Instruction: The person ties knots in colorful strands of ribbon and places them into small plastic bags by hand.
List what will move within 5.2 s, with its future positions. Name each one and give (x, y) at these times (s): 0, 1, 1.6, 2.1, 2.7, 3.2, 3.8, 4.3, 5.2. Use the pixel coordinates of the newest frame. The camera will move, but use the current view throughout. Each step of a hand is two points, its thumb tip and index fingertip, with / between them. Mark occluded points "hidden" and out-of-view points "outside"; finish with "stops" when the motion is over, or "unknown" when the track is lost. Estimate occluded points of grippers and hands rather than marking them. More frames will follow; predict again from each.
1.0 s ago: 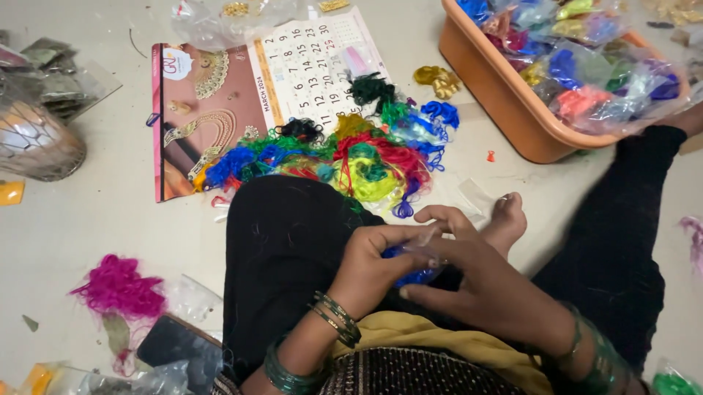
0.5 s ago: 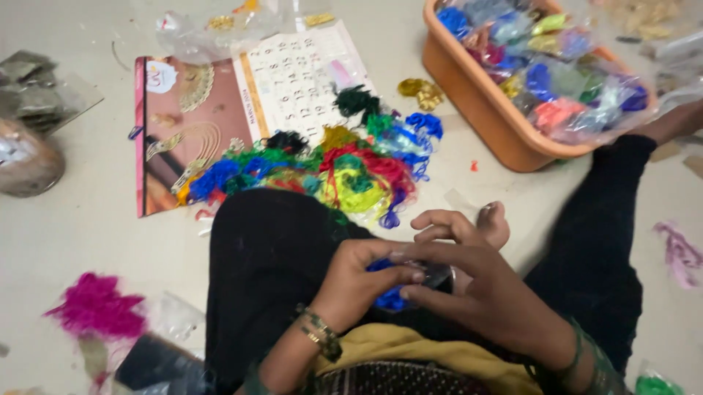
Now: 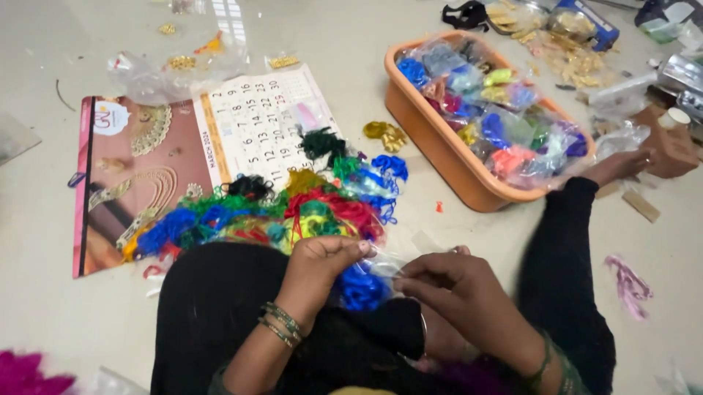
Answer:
small plastic bag of blue ribbon: (366, 282) (472, 99) stops
pale mint ribbon strand: (369, 187) (369, 187) (369, 187) (369, 168) (362, 191) (419, 211) (405, 213) (436, 203) (358, 248)
royal blue ribbon strand: (388, 176) (388, 176) (388, 176) (388, 176) (385, 168) (407, 194) stops
red, yellow and green ribbon tangle: (327, 219) (327, 219) (328, 217) (334, 233) stops
left hand: (361, 248)/(369, 252) (227, 196)/(229, 183) (230, 191)/(229, 175) (247, 194)/(253, 182) (258, 192)/(266, 182) (257, 190)/(265, 180) (261, 197)/(270, 189) (268, 200)/(276, 192) (301, 245)/(312, 263)

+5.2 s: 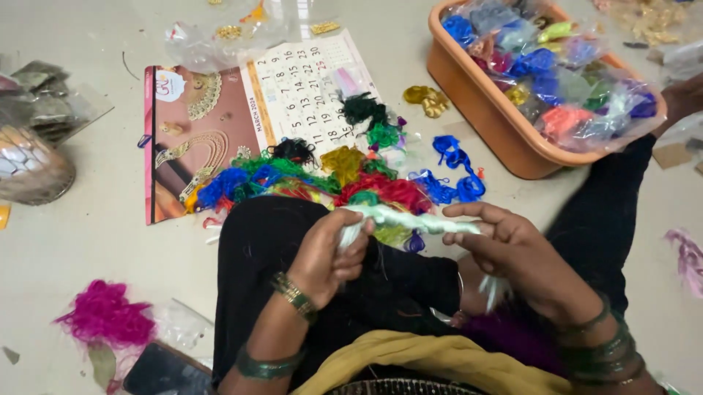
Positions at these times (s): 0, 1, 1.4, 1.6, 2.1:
pale mint ribbon strand: (412, 222) (322, 302) (342, 311) (344, 308) (346, 348)
left hand: (356, 215)/(367, 233) (286, 276)/(284, 271) (330, 312)/(315, 282) (307, 305)/(298, 299) (347, 291)/(357, 294)
right hand: (459, 243)/(440, 221) (404, 252)/(390, 236) (402, 260)/(386, 245) (420, 252)/(406, 236) (366, 312)/(349, 307)

